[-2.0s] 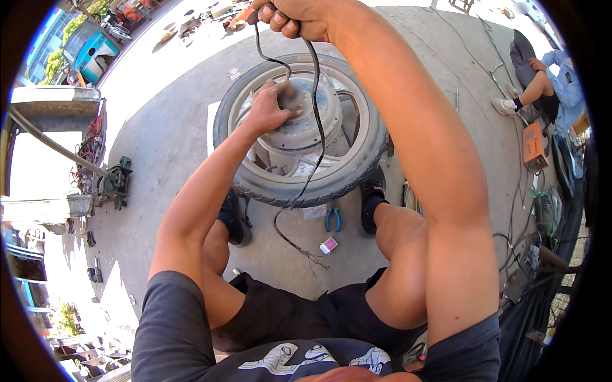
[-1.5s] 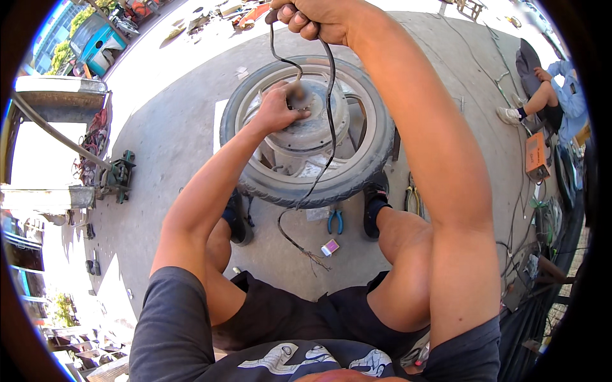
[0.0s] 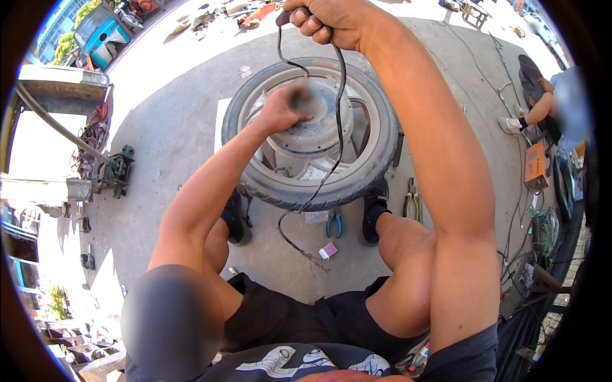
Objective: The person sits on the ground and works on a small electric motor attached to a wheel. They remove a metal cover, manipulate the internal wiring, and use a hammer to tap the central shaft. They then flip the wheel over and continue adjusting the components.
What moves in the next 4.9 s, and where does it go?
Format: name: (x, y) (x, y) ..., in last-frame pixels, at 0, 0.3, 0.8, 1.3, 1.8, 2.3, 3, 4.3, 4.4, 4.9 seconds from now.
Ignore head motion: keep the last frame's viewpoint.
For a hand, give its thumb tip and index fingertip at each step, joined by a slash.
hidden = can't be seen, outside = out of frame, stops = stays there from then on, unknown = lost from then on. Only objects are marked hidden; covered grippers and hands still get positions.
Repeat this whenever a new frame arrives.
black motor cable: (339, 100) (339, 103) (340, 108) (343, 109) (343, 107) (330, 126) (343, 148) (318, 157) (319, 157) (304, 167)
left hand: (310, 117)/(306, 96) (311, 116)/(305, 97) (310, 116)/(305, 95) (312, 117)/(308, 91) (313, 117)/(307, 89) (311, 115)/(307, 97) (309, 115)/(305, 88) (295, 114)/(290, 83) (293, 115)/(289, 83) (277, 115)/(277, 85)
right hand: outside/(259, 3) outside/(258, 4) outside/(263, 6) (282, 3)/(279, 12) (275, 34)/(287, 41) (262, 50)/(277, 53) (396, 33)/(403, 44) (392, 278)/(395, 280) (392, 278)/(395, 280) (397, 278)/(394, 281)

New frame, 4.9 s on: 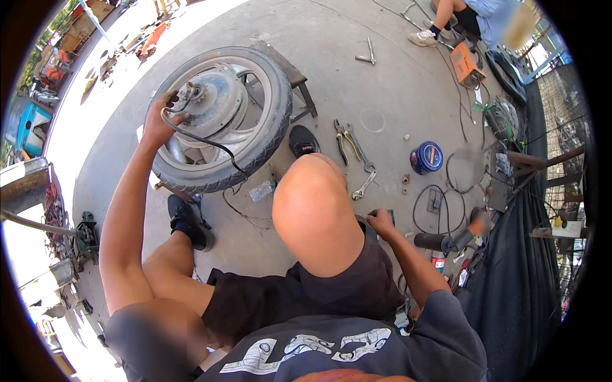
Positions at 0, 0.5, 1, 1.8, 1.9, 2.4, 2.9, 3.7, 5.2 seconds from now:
left hand: (186, 115)/(177, 90) (172, 128)/(165, 108) (184, 154)/(172, 129) (186, 161)/(172, 130) (188, 160)/(174, 128) (185, 164)/(170, 130) (190, 163)/(175, 129) (197, 168)/(184, 134) (201, 170)/(187, 134)
right hand: (368, 217)/(367, 222) (383, 233)/(382, 239) (364, 253)/(366, 258) (369, 238)/(372, 243) (369, 234)/(373, 240) (364, 223)/(368, 228) (372, 228)/(377, 233) (358, 228)/(364, 232) (372, 222)/(380, 226)

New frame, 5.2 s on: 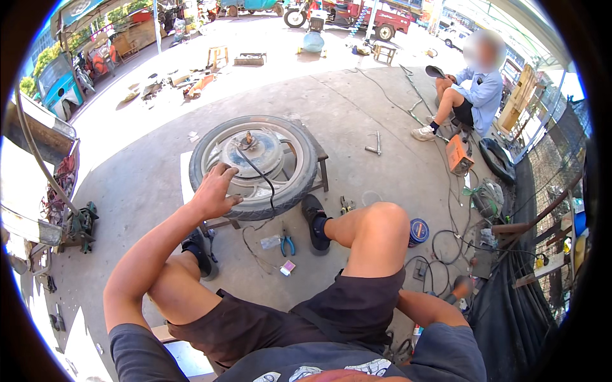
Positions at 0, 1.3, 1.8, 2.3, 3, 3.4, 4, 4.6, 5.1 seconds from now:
ball-peen hammer with metal handle: hidden hidden hidden (318, 115) (281, 141) (276, 141) stops
left hand: (239, 200)/(236, 170) (237, 207)/(237, 178) (233, 177)/(227, 158) (243, 161)/(234, 146) (251, 157)/(240, 139) (253, 158)/(241, 144) (255, 158)/(244, 149) stops
right hand: (363, 283)/(369, 287) (368, 284)/(375, 288) (386, 221)/(395, 225) (311, 102)/(311, 116) (270, 132)/(274, 143) (265, 135)/(271, 146) stops

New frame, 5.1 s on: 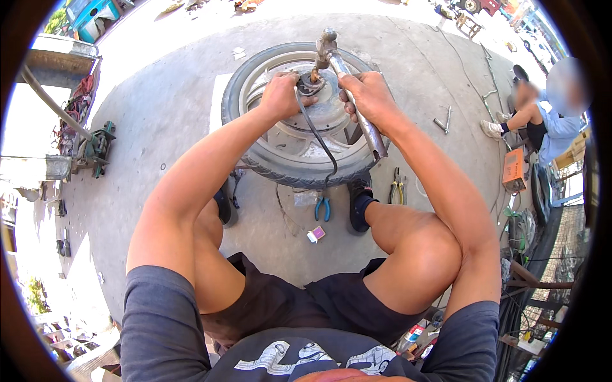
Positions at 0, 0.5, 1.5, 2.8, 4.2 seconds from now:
ball-peen hammer with metal handle: (351, 92) (352, 96) (354, 98) (361, 79) (356, 95)
right hand: (340, 78)/(341, 95) (338, 81)/(341, 99) (340, 81)/(342, 97) (350, 68)/(349, 88) (346, 77)/(349, 95)

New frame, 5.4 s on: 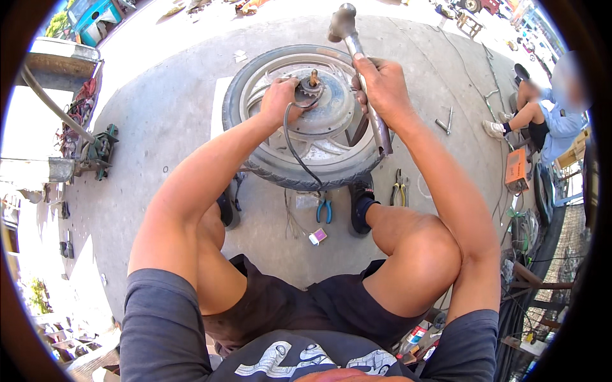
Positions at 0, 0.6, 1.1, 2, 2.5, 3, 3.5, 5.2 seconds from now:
ball-peen hammer with metal handle: (364, 76) (364, 74) (362, 77) (356, 103) (356, 102) (356, 104) (359, 92) (361, 98)
right hand: (355, 59)/(353, 77) (353, 60)/(352, 79) (352, 62)/(351, 81) (343, 83)/(349, 102) (340, 86)/(348, 106) (343, 82)/(349, 101) (347, 74)/(351, 95) (353, 72)/(355, 92)

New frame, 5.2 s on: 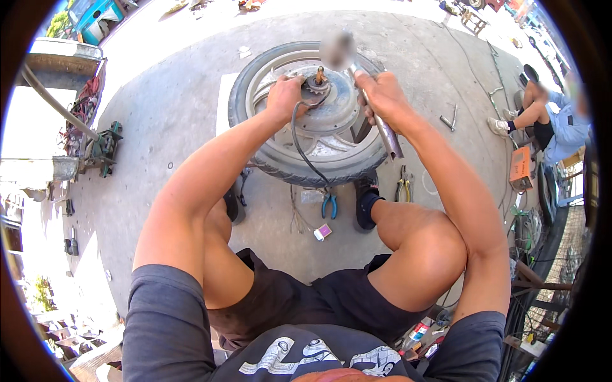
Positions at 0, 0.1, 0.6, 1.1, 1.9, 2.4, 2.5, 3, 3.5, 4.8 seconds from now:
ball-peen hammer with metal handle: (368, 95) (367, 102) (368, 104) (369, 95) (373, 92) (369, 104) (369, 106) (371, 99) (387, 100) (368, 87)
right hand: (361, 69)/(362, 89) (354, 82)/(360, 101) (352, 85)/(359, 102) (358, 71)/(360, 91) (364, 71)/(364, 90) (355, 84)/(360, 103) (354, 84)/(358, 103) (358, 78)/(361, 97) (377, 78)/(377, 97) (354, 68)/(359, 86)

